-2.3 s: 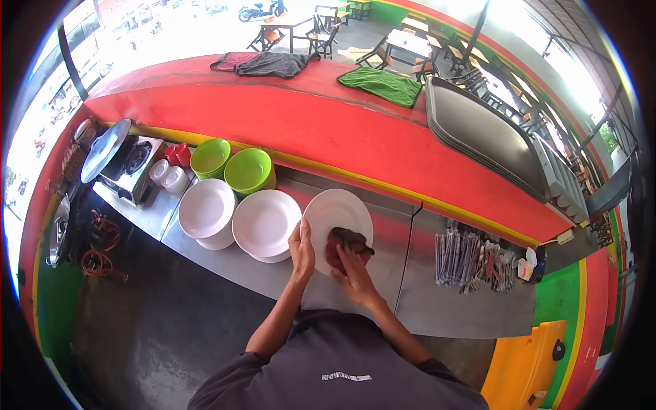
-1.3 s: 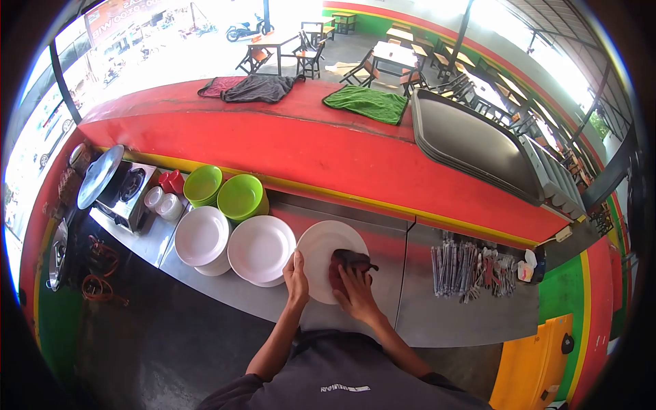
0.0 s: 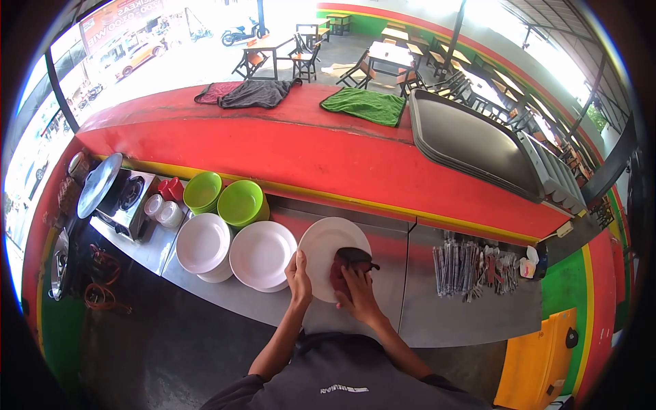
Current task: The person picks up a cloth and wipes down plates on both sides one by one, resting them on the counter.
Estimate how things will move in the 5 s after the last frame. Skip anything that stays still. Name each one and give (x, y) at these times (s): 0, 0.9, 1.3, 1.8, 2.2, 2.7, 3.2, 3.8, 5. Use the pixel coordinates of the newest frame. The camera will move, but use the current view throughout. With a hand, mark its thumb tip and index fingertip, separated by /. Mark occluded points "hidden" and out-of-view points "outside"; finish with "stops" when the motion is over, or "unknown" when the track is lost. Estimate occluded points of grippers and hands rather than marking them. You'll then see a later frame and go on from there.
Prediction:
large white plate: (334, 259) (355, 277) (348, 269) (347, 260) (363, 273) (357, 266) (342, 256) (336, 252) (345, 293)
dark red and black cloth: (351, 268) (355, 256) (366, 255) (344, 274) (357, 252) (341, 261) (339, 275) (360, 260) (366, 270)
left hand: (298, 250)/(311, 249) (319, 257)/(332, 265) (311, 251)/(319, 269) (308, 247)/(320, 261) (325, 252)/(337, 265) (312, 248)/(330, 255) (297, 242)/(312, 251) (292, 246)/(309, 254) (341, 256)/(342, 257)
right hand: (336, 295)/(345, 267) (336, 277)/(345, 249) (346, 277)/(360, 249) (327, 300)/(336, 271) (337, 270)/(348, 244) (325, 288)/(328, 260) (333, 301)/(328, 278) (360, 284)/(383, 272) (363, 279)/(369, 261)

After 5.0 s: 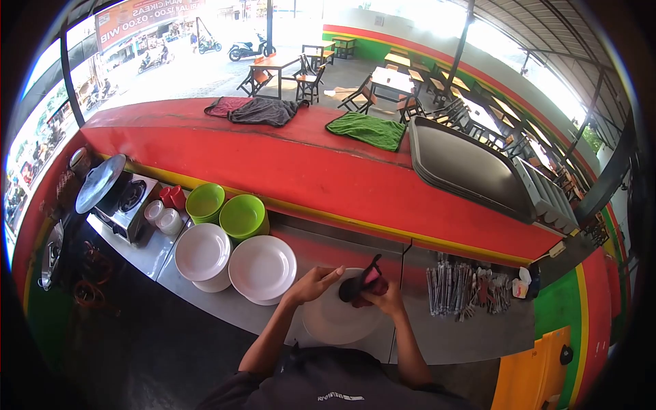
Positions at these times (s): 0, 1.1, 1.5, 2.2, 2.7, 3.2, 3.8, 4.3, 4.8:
large white plate: (343, 305) (346, 297) (351, 290) (351, 290) (344, 304) (345, 299) (347, 303) (350, 299) (360, 292)
dark red and black cloth: (364, 284) (368, 282) (376, 283) (376, 282) (364, 289) (367, 288) (367, 290) (365, 282) (342, 281)
left hand: (341, 270)/(341, 272) (337, 268)/(339, 266) (327, 266)/(331, 264) (328, 268)/(334, 264) (339, 275)/(337, 272) (328, 275)/(336, 274) (336, 277)/(344, 275) (334, 276)/(341, 281) (319, 271)/(336, 280)
right hand: (361, 293)/(367, 276) (368, 286)/(374, 273) (375, 284)/(380, 278) (378, 282)/(380, 276) (365, 289)/(369, 277) (370, 286)/(374, 276) (370, 287)/(374, 277) (371, 280)/(382, 257) (331, 297)/(332, 274)

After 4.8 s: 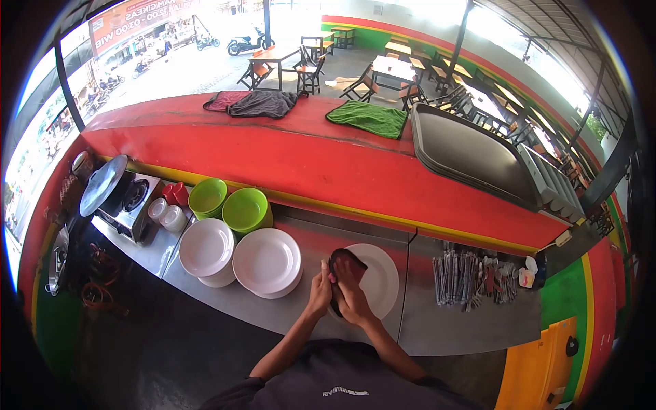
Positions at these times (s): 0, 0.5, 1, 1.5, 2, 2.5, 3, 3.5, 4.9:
large white plate: (365, 283) (353, 276) (356, 264) (343, 267) (345, 262) (344, 263) (359, 283) (362, 286) (362, 291)
dark red and black cloth: (345, 273) (341, 299) (357, 292) (341, 293) (333, 285) (348, 293) (370, 276) (359, 273) (359, 275)
left hand: (323, 263)/(340, 272) (313, 256)/(333, 260) (327, 254)/(336, 247) (320, 256)/(328, 247) (323, 257)/(331, 251) (320, 253)/(328, 246) (344, 270)/(351, 264) (345, 275)/(354, 271) (344, 275)/(354, 271)
right hand: (335, 289)/(335, 266) (334, 320)/(335, 292) (349, 308)/(349, 290) (333, 311)/(333, 289) (325, 305)/(325, 281) (345, 304)/(343, 289) (374, 276)/(385, 254) (352, 278)/(359, 256) (356, 279)/(359, 261)

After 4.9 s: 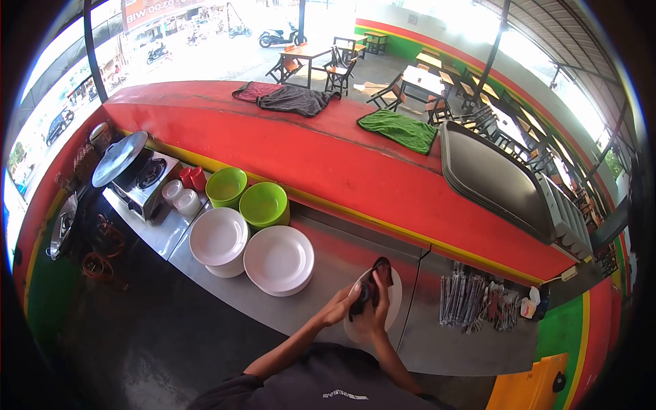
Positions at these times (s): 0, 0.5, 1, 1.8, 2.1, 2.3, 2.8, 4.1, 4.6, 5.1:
large white plate: (373, 302) (361, 283) (367, 293) (364, 288) (361, 284) (361, 284) (360, 292) (377, 302) (379, 290) (363, 299)
dark red and black cloth: (372, 286) (354, 306) (377, 293) (351, 300) (357, 305) (376, 301) (401, 293) (424, 295) (408, 306) (396, 289)
left hand: (358, 285)/(368, 281) (336, 267)/(347, 262) (351, 276)/(361, 272) (337, 269)/(351, 272) (333, 266)/(345, 264) (333, 265)/(345, 264) (330, 268)/(336, 266) (336, 279)/(350, 279) (345, 281)/(355, 291) (352, 277)/(349, 292)
right hand: (369, 290)/(374, 272) (354, 313)/(352, 298) (384, 295)/(392, 280) (349, 305)/(347, 290) (358, 309)/(359, 294) (382, 297)/(385, 289) (412, 289)/(412, 284) (425, 295)/(416, 292) (421, 295)/(409, 287) (395, 288)/(400, 275)

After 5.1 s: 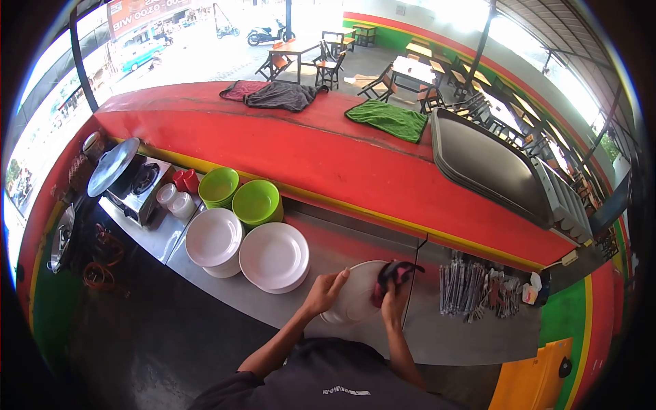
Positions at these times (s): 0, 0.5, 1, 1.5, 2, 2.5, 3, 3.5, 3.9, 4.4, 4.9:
large white plate: (359, 292) (353, 298) (352, 279) (347, 266) (358, 276) (358, 295) (365, 296) (373, 303) (363, 312) (346, 298) (360, 290)
dark red and black cloth: (393, 281) (360, 288) (365, 286) (358, 293) (359, 287) (377, 281) (396, 302) (410, 305) (405, 307) (381, 320) (375, 320)
left hand: (346, 271)/(344, 286) (347, 279)/(352, 279) (318, 264)/(335, 272) (305, 260)/(322, 258) (331, 264)/(346, 276) (348, 277)/(341, 299) (356, 290)/(351, 297) (332, 281)/(329, 277) (328, 306)/(334, 310) (327, 299)/(326, 286) (338, 295)/(336, 291)
right hand: (391, 280)/(396, 266) (364, 289)/(377, 263) (375, 282)/(384, 264) (355, 301)/(368, 277) (351, 295)/(356, 270) (384, 270)/(382, 258) (400, 288)/(384, 282) (418, 294)/(409, 293) (412, 296)/(406, 303) (390, 308)/(381, 309) (379, 313)/(382, 307)

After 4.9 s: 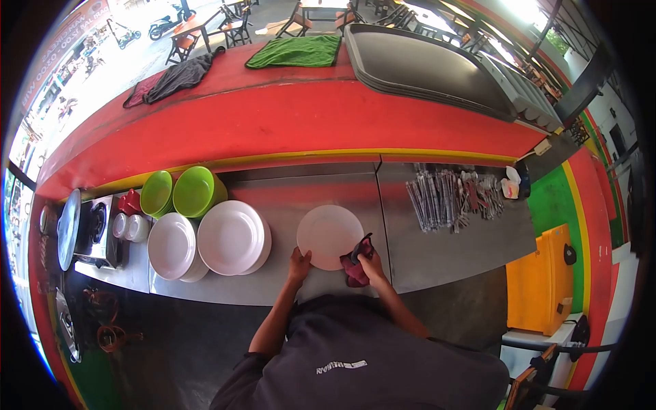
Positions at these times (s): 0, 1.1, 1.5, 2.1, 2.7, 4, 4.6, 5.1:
large white plate: (330, 237) (342, 200) stops
dark red and black cloth: (357, 262) (358, 243) (354, 252) (353, 253) (355, 253) (304, 254) (319, 250) (325, 254)
large white plate: (231, 237) (231, 237) (231, 237) (231, 238) (228, 237) (311, 230) (310, 229) (324, 235)
left hand: (310, 251)/(307, 246) (319, 232)/(319, 231) (239, 283)/(244, 282) (236, 259)/(209, 263) (214, 260)/(197, 259) (268, 237)/(280, 241) (267, 240)/(281, 245) (280, 237)/(292, 235)
right hand: (358, 254)/(359, 246) (363, 230)/(362, 227) (357, 239)/(358, 236) (353, 242)/(357, 236) (358, 240)/(358, 237) (310, 277)/(299, 258) (322, 271)/(316, 241) (314, 282)/(310, 251)

